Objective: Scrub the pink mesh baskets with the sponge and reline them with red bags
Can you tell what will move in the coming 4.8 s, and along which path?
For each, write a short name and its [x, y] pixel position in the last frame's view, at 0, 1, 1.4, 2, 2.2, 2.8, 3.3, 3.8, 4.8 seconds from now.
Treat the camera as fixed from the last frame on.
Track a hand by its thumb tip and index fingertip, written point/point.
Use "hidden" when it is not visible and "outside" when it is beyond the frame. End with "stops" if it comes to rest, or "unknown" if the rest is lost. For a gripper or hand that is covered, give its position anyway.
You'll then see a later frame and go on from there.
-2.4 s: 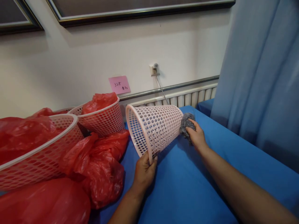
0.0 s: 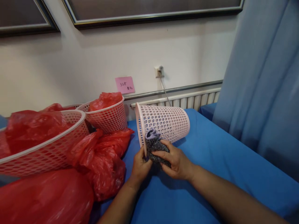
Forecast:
empty pink mesh basket: [162, 126] [160, 125] [155, 126] [155, 126] [156, 127] [157, 127] [159, 127] stops
gray scrubbing sponge cloth: [157, 149] [160, 146] [176, 129] [182, 126] [180, 127] [189, 126] [169, 134] [160, 149] [172, 133]
left hand: [156, 154]/[155, 149] [154, 153]/[156, 149] [154, 152]/[156, 149] [153, 154]/[156, 148] [151, 160]/[156, 155] [157, 154]/[158, 148] [158, 155]/[161, 152] [157, 159]/[161, 158] [158, 155]/[161, 149]
right hand: [162, 164]/[152, 153] [169, 155]/[161, 145] [176, 139]/[176, 128] [181, 134]/[181, 125] [179, 136]/[179, 125] [186, 130]/[187, 122] [175, 145]/[171, 134] [166, 164]/[156, 154] [177, 143]/[172, 134]

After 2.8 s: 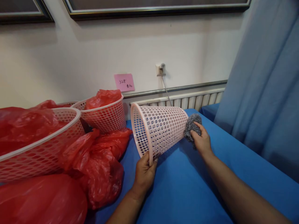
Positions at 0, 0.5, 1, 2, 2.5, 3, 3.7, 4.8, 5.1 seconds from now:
gray scrubbing sponge cloth: [193, 128] [172, 137] [163, 153] [176, 135] [162, 153] [179, 139] [195, 126] [161, 153] [188, 126]
left hand: [158, 158]/[159, 151] [160, 159]/[163, 155] [159, 163]/[162, 162] [160, 159]/[163, 152] [160, 163]/[164, 159] [159, 160]/[162, 156] [159, 159]/[163, 156] [159, 162]/[160, 163] [157, 158]/[158, 152]
right hand: [190, 132]/[191, 123] [178, 149]/[174, 137] [170, 170]/[158, 159] [180, 147]/[175, 136] [171, 171]/[159, 161] unknown

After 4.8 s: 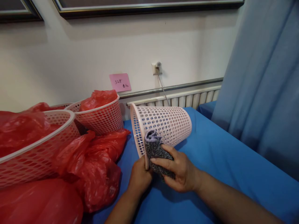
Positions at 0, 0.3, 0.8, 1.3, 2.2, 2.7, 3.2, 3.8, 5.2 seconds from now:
empty pink mesh basket: [160, 128] [159, 129] [160, 128] [160, 129] [158, 130] [158, 129] [157, 134] [157, 132] [155, 131]
gray scrubbing sponge cloth: [157, 154] [184, 125] [161, 149] [163, 152] [169, 139] [164, 152] [194, 128] [193, 126] [186, 125]
left hand: [156, 163]/[157, 163] [154, 158]/[156, 152] [154, 164]/[161, 160] unknown
right hand: [166, 175]/[151, 162] [184, 136]/[183, 123] [171, 163]/[161, 149] [170, 167]/[159, 153] [177, 150]/[171, 137] [174, 166]/[161, 152] [191, 127]/[193, 117] [191, 128]/[191, 120] [186, 134]/[185, 124]

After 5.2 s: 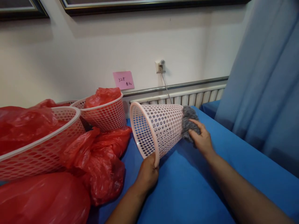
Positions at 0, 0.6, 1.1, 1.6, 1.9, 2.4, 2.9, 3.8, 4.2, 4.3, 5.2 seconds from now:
empty pink mesh basket: [159, 129] [164, 126] [161, 128] [164, 126] [161, 128] [165, 126] [164, 128] [161, 125] [154, 119] [152, 120] [153, 117]
gray scrubbing sponge cloth: [190, 123] [168, 150] [198, 122] [163, 153] [195, 123] [163, 150] [198, 122] [200, 129] [188, 135] [186, 138] [182, 132]
left hand: [159, 165]/[170, 150] [166, 161]/[169, 154] [160, 161]/[167, 152] [160, 157]/[160, 152] [158, 158]/[161, 151] [162, 160]/[162, 158] [159, 160]/[165, 152] [145, 149]/[144, 143] [141, 118]/[132, 107] [149, 113]/[142, 103] [164, 113]/[163, 108]
right hand: [190, 132]/[188, 122] [177, 166]/[164, 155] [196, 126]/[196, 118] [175, 166]/[162, 156] [195, 127]/[194, 118] [172, 172]/[158, 160] [197, 124]/[197, 115] [201, 124]/[197, 118] [188, 131]/[185, 126] [185, 135]/[180, 129] [181, 136]/[183, 125]

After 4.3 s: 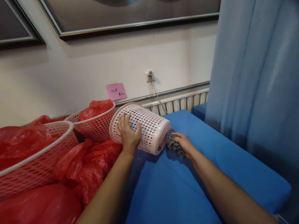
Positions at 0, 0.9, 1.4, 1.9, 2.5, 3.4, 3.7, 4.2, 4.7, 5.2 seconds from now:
gray scrubbing sponge cloth: [174, 143] [171, 137] [170, 134] [170, 136] [171, 136] [168, 131] [158, 146] [165, 145] [157, 151] [156, 148]
left hand: [138, 123]/[131, 114] [152, 121]/[152, 116] [152, 121]/[152, 116] [151, 121]/[152, 116] stops
right hand: [173, 140]/[170, 135] [170, 141]/[172, 131] [169, 140]/[170, 129] [169, 140]/[171, 131] [168, 142]/[171, 133] [168, 139]/[168, 128] [163, 153]/[154, 143] [171, 151]/[165, 147] [164, 160]/[154, 155] [165, 157]/[154, 150]

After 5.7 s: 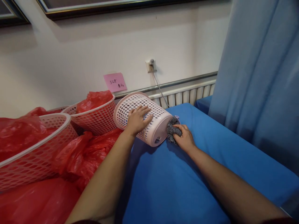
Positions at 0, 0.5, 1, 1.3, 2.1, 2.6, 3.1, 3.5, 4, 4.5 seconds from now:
gray scrubbing sponge cloth: [173, 130] [171, 132] [169, 131] [171, 135] [172, 134] [167, 141] [174, 124] [161, 145] [172, 134] [166, 141]
right hand: [175, 137]/[171, 129] [173, 138]/[169, 131] [171, 138]/[168, 129] [173, 137]/[171, 130] [173, 135]/[171, 128] [170, 141]/[167, 135] [172, 132]/[171, 122] [167, 152]/[159, 148] [174, 137]/[171, 132] [169, 145]/[165, 140]

